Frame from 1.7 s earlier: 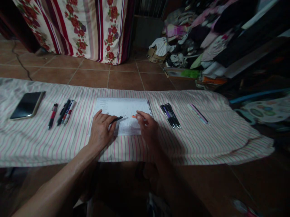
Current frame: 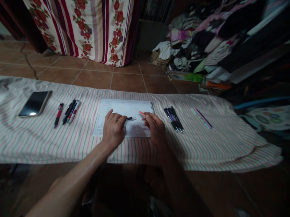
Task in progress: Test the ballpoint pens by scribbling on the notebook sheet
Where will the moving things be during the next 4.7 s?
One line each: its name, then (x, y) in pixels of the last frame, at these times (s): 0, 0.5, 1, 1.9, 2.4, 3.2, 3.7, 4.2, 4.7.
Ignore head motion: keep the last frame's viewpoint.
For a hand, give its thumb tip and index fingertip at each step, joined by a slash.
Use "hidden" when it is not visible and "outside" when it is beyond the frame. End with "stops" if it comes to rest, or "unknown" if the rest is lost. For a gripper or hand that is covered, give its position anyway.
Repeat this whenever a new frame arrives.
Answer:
black pen with copper top: (130, 119) (129, 118) (129, 119) (130, 120) (130, 121) (131, 122) (129, 123) (131, 116) (123, 120)
left hand: (123, 121)/(128, 119) (121, 121)/(126, 118) (121, 122)/(126, 119) (122, 122)/(127, 120) (123, 123)/(128, 120) (124, 123)/(128, 121) (123, 123)/(127, 123) (129, 123)/(129, 121) (121, 116)/(119, 119)
right hand: (146, 115)/(144, 114) (142, 119)/(142, 117) (141, 120)/(140, 117) (140, 121)/(138, 118) (139, 121)/(137, 118) (137, 122)/(136, 119) (135, 125)/(133, 122) (137, 119)/(137, 118) (131, 125)/(131, 120)

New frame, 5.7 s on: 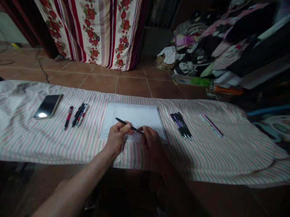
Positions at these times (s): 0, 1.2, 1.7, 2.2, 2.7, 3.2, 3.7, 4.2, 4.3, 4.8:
black pen with copper top: (131, 127) (128, 126) (129, 127) (127, 125) (128, 126) (129, 127) (129, 126) (129, 125) (132, 125) (149, 119)
left hand: (132, 124)/(131, 124) (125, 123)/(125, 126) (126, 125)/(127, 126) (124, 123)/(123, 126) (125, 124)/(125, 127) (127, 124)/(127, 127) (128, 124)/(127, 126) (126, 122)/(127, 125) (129, 122)/(130, 127) (132, 127)/(133, 130)
right hand: (143, 126)/(139, 131) (137, 130)/(137, 126) (142, 125)/(138, 127) (139, 130)/(136, 129) (141, 128)/(137, 127) (142, 127)/(138, 128) (140, 128)/(138, 128) (132, 128)/(132, 122) (131, 127)/(130, 123) (148, 117)/(146, 116)

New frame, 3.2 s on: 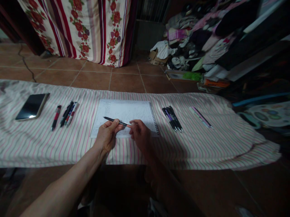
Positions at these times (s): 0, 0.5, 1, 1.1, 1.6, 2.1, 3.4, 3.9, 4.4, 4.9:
black pen with copper top: (121, 123) (120, 122) (120, 121) (123, 121) (139, 114) (132, 121) (113, 121) (111, 120) stops
left hand: (119, 120)/(118, 123) (119, 120)/(118, 122) (117, 118)/(117, 121) (120, 118)/(120, 123) (122, 123)/(124, 125) (115, 138)/(117, 134) (98, 139)/(103, 136) (99, 133)/(104, 132) stops
right hand: (133, 123)/(129, 124) (131, 123)/(129, 123) (123, 123)/(123, 118) (121, 123)/(121, 119) (138, 112)/(137, 111) (124, 116)/(123, 115) (101, 118)/(103, 120) (100, 118)/(101, 120) stops

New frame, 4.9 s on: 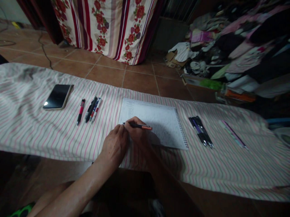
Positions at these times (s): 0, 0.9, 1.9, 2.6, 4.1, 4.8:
black pen with copper top: (138, 126) (162, 126) hidden (227, 136) (210, 133) (210, 133)
left hand: (126, 137)/(129, 133) (133, 140)/(134, 134) (169, 149)/(169, 146) (169, 154)/(170, 149) (162, 150)/(165, 148) (136, 132)/(137, 130)
right hand: (126, 122)/(127, 124) (152, 118)/(153, 114) unknown

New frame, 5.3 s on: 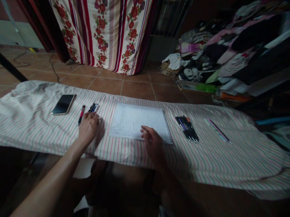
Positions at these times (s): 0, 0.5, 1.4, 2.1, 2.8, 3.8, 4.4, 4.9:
white pen with red grip: (96, 110) (96, 110) (96, 115) (106, 104) (133, 118) (143, 127) stops
left hand: (99, 119)/(100, 119) (93, 118)/(93, 118) (93, 117)/(93, 118) (107, 109)/(107, 110) (134, 121)/(134, 118) (142, 129)/(143, 125) (143, 128)/(142, 124) (141, 128)/(140, 126)
right hand: (146, 131)/(142, 128) (144, 129)/(140, 126) (140, 125)/(137, 123) (141, 125)/(137, 122) (144, 123)/(141, 122) (152, 122)/(149, 120) (154, 121)/(151, 122) (153, 121)/(150, 119)

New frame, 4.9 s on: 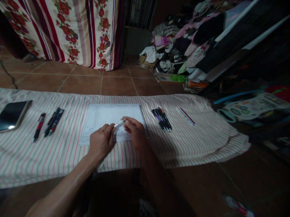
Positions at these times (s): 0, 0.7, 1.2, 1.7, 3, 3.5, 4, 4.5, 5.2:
right hand: (125, 120)/(124, 117) (126, 121)/(124, 118) (125, 121)/(125, 122) (126, 120)/(126, 123) (126, 122)/(124, 121) (129, 121)/(126, 119) (132, 119)/(129, 117) (134, 120)/(131, 118) (137, 124)/(134, 122)

